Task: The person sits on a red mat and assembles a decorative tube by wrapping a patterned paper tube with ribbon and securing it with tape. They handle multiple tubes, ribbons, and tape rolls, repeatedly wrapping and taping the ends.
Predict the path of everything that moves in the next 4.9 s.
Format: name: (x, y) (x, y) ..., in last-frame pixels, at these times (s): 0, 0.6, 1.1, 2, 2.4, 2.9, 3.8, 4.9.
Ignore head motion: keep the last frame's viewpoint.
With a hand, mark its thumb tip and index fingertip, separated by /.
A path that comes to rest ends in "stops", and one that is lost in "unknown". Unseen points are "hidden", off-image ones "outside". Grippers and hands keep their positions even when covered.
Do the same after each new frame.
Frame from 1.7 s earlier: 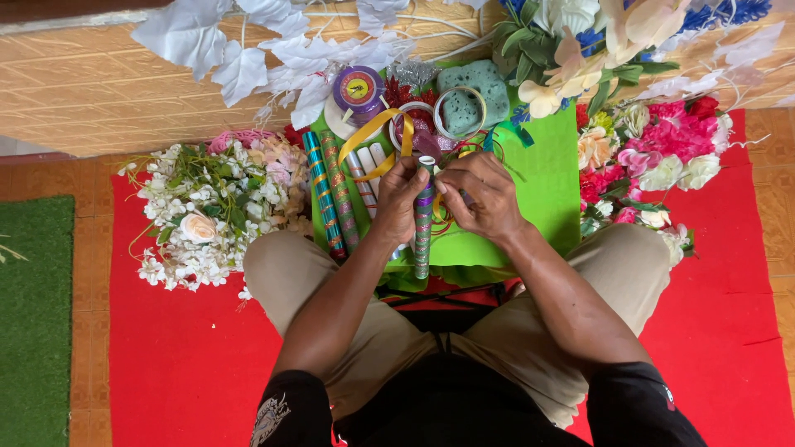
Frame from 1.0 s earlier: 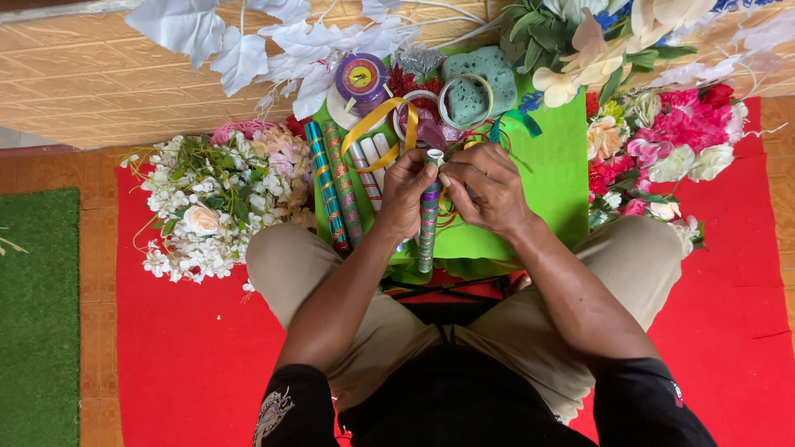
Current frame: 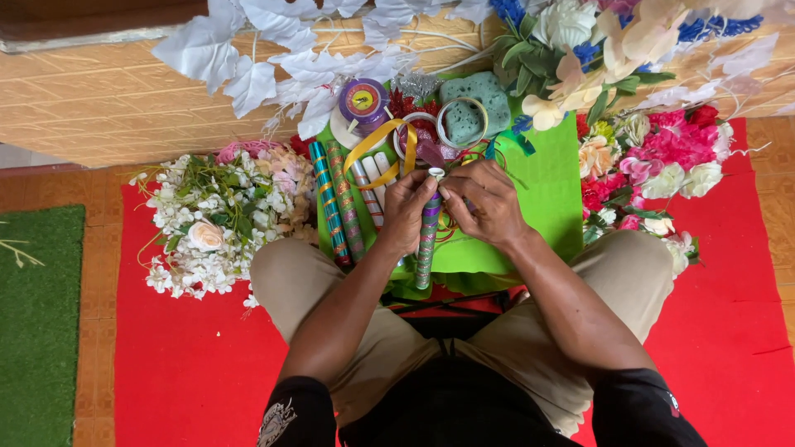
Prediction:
green paper tube wrapped with purple ribbon: (429, 232) (429, 229) (429, 231) (427, 233) (425, 229) (424, 228) (405, 176) (406, 148)
left hand: (434, 181)/(439, 178) (434, 180)/(437, 177) (437, 182)/(440, 177) (427, 179)/(438, 186) (411, 171)/(421, 180) (413, 173)/(426, 180) (372, 159)/(384, 148) (353, 157)/(353, 149)
right hand: (444, 189)/(444, 190) (447, 195)/(445, 197) (443, 192)/(443, 191) (449, 182)/(445, 182) (440, 190)/(436, 168) (431, 193)/(427, 167) (423, 214)/(416, 197) (495, 145)/(481, 136)

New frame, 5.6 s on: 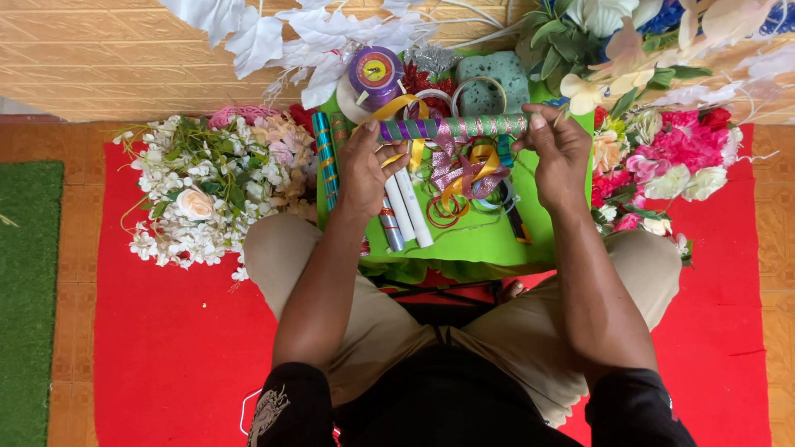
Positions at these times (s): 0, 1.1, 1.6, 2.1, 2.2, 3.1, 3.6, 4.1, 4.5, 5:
green paper tube wrapped with purple ribbon: (452, 127) (467, 169) (454, 143) (425, 117) (424, 126) (422, 151) (410, 146) (398, 133) (379, 130) (385, 129)
thin red cord: (445, 211) (445, 211) (445, 211) (445, 211) (445, 211) (445, 211) (445, 211) (437, 212) (443, 205) (485, 176)
left hand: (370, 119)/(383, 128) (436, 211)/(436, 190) (436, 193)/(432, 179) (427, 176)/(419, 163) (428, 184)/(420, 171) (430, 200)/(424, 196) (424, 196)/(420, 192) (417, 184)/(415, 177) (406, 173)/(411, 161) (411, 172)/(416, 160)
right hand: (539, 120)/(525, 109) (523, 126)/(516, 113) (515, 142)/(519, 119) (507, 158)/(502, 143) (508, 165)/(502, 151) (498, 182)/(487, 178) (508, 183)/(503, 175) (432, 234)/(432, 220) (450, 206)/(449, 205) (534, 126)/(531, 124)

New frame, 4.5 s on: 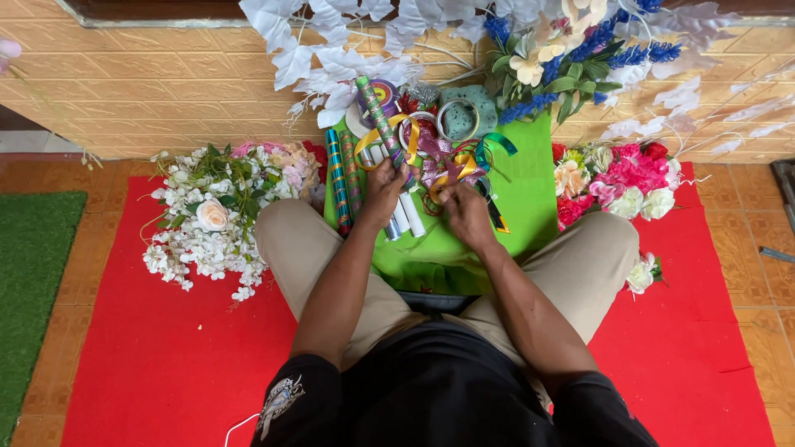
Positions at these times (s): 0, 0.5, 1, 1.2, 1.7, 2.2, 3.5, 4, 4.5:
green paper tube wrapped with purple ribbon: (384, 129) (389, 130) (391, 133) (381, 110) (385, 22) (348, 11) hidden (369, 79) (394, 138)
thin red cord: (437, 199) (470, 145) (443, 167) (435, 183) (444, 121) (433, 118) (389, 142) (463, 143) (448, 191)
left hand: (406, 165)/(410, 158) (410, 166)/(413, 158) (410, 161)/(420, 159) (400, 135)/(413, 133) (401, 47)/(416, 38) (359, 16)/(372, 19) unknown
right hand: (443, 197)/(442, 197) (503, 97)/(501, 97) (450, 138)/(449, 138) (430, 164)/(427, 163) (465, 169)/(467, 178) (486, 149)/(481, 155) (435, 211)/(439, 212) (484, 139)/(478, 145) (459, 183)/(452, 170)

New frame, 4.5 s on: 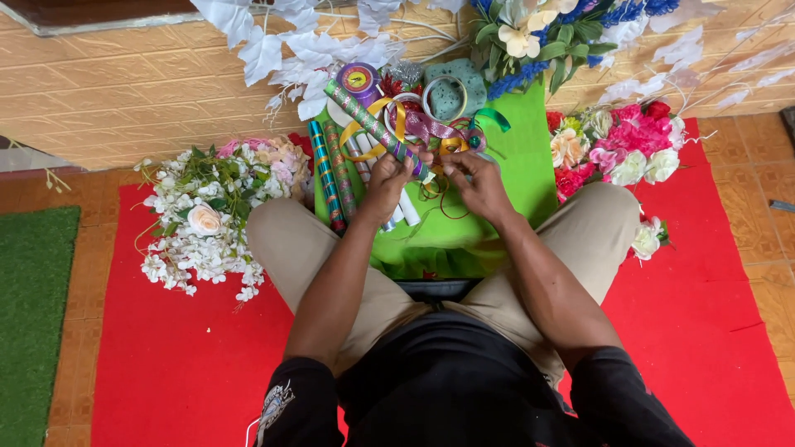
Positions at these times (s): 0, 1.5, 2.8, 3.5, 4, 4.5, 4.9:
green paper tube wrapped with purple ribbon: (375, 128) (380, 153) (422, 175) (417, 178) (424, 172) (431, 168) (438, 168)
thin red cord: (437, 178) (451, 196) (465, 191) (457, 187) (456, 186) (459, 186) (462, 185)
left hand: (410, 157)/(417, 148) (416, 163)/(423, 153) (446, 147)/(450, 136) (431, 156)/(429, 136) (439, 153)/(431, 127) (456, 152)/(440, 117) (456, 151)/(439, 119)
right hand: (448, 169)/(440, 156) (454, 162)/(444, 155) (474, 119)/(466, 116) (472, 149)/(463, 144) (460, 150)/(455, 138) (469, 143)/(467, 151) (480, 141)/(476, 141)

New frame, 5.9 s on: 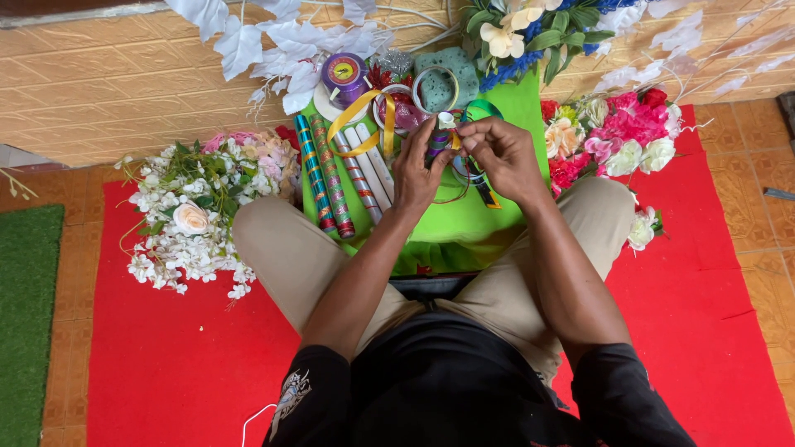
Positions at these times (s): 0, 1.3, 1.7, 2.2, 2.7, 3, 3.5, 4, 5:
thin red cord: (456, 181) (455, 180) (456, 179) (455, 181) (449, 178) (443, 161) (453, 166) stops
left hand: (455, 150)/(434, 117) (458, 152)/(444, 128) (458, 153)/(440, 127) (456, 151)/(443, 126) (446, 149)/(419, 119) (433, 144)/(405, 116) (443, 141)/(434, 111) (438, 131)/(437, 112) (433, 130)/(444, 120)
right hand: (466, 137)/(461, 129) (458, 127)/(459, 133) (456, 126)/(457, 129) (454, 124)/(453, 130) (436, 166)/(447, 135) (448, 166)/(448, 164) (462, 131)/(456, 134) (467, 120)/(461, 122) (453, 141)/(449, 133)

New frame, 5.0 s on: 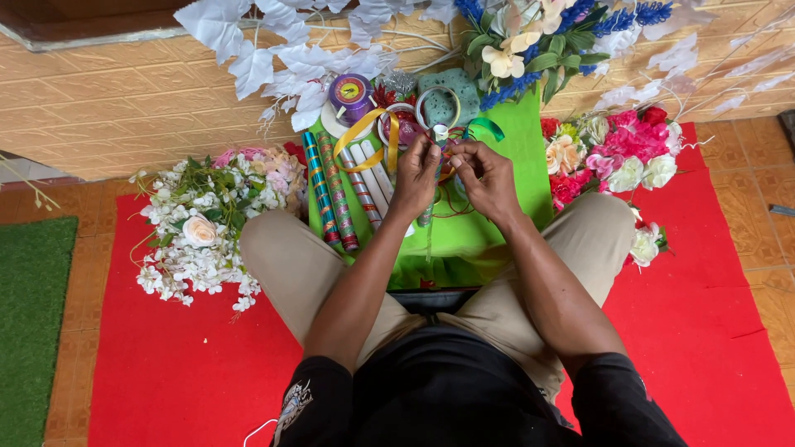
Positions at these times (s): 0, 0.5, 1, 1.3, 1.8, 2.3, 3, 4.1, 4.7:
left hand: (435, 147)/(445, 137) (425, 146)/(435, 127) (437, 147)/(444, 129) (442, 147)/(449, 134) (436, 145)/(443, 137) (439, 144)/(449, 138) (452, 155)/(456, 140) (445, 156)/(448, 136) (443, 161)/(448, 138)
right hand: (454, 158)/(450, 150) (459, 154)/(453, 155) (455, 155)/(454, 160) (455, 159)/(453, 162) (452, 165)/(450, 163) (466, 147)/(462, 148) stops

